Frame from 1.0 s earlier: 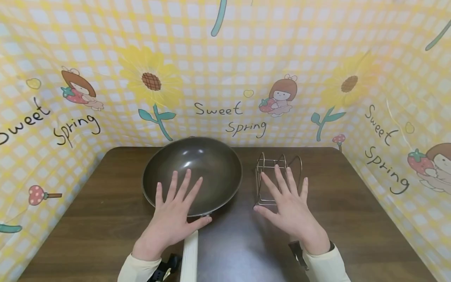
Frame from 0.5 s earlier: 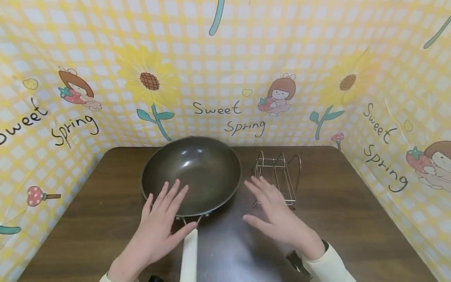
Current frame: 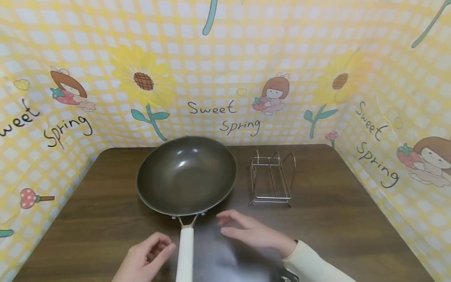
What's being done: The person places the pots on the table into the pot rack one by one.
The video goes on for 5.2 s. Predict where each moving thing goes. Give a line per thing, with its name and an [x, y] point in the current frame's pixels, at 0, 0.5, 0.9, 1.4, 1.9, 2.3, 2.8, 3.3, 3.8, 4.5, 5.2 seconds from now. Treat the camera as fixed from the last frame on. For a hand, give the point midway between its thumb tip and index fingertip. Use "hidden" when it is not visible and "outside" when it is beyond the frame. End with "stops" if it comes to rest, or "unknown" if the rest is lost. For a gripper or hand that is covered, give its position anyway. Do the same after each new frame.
white wok with dark interior: [187, 177] [187, 177] [187, 177] [187, 177] [188, 178] [192, 154] [206, 128] [220, 110] [228, 102] [244, 103] [267, 106]
left hand: [169, 244] [185, 270] [188, 270] [192, 270] [186, 272] [194, 272] [220, 264] [237, 252] [250, 254] [267, 254] [286, 258]
right hand: [213, 221] [187, 233] [174, 238] [173, 239] [175, 241] [179, 232] [197, 213] [207, 199] [221, 196] [241, 191] [257, 195]

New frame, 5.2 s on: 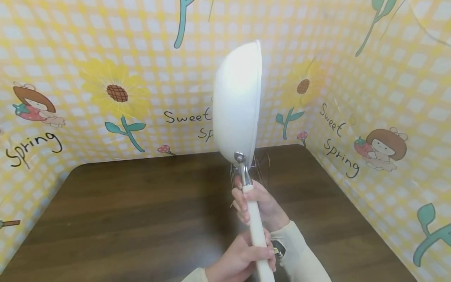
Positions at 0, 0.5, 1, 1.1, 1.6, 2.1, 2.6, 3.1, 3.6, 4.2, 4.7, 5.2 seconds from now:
white wok with dark interior: [237, 110] [250, 118] [261, 125] [261, 126] [260, 129] [260, 136] [257, 139] [257, 141] [257, 143] [257, 146] [256, 149] hidden
left hand: [263, 248] [270, 246] [274, 246] [274, 246] [272, 248] [271, 246] [270, 247] [268, 250] [265, 252] [263, 256] [263, 257] unknown
right hand: [233, 192] [242, 192] [249, 193] [248, 193] [247, 196] [246, 197] [244, 199] [243, 202] [241, 206] [240, 210] [239, 214] unknown

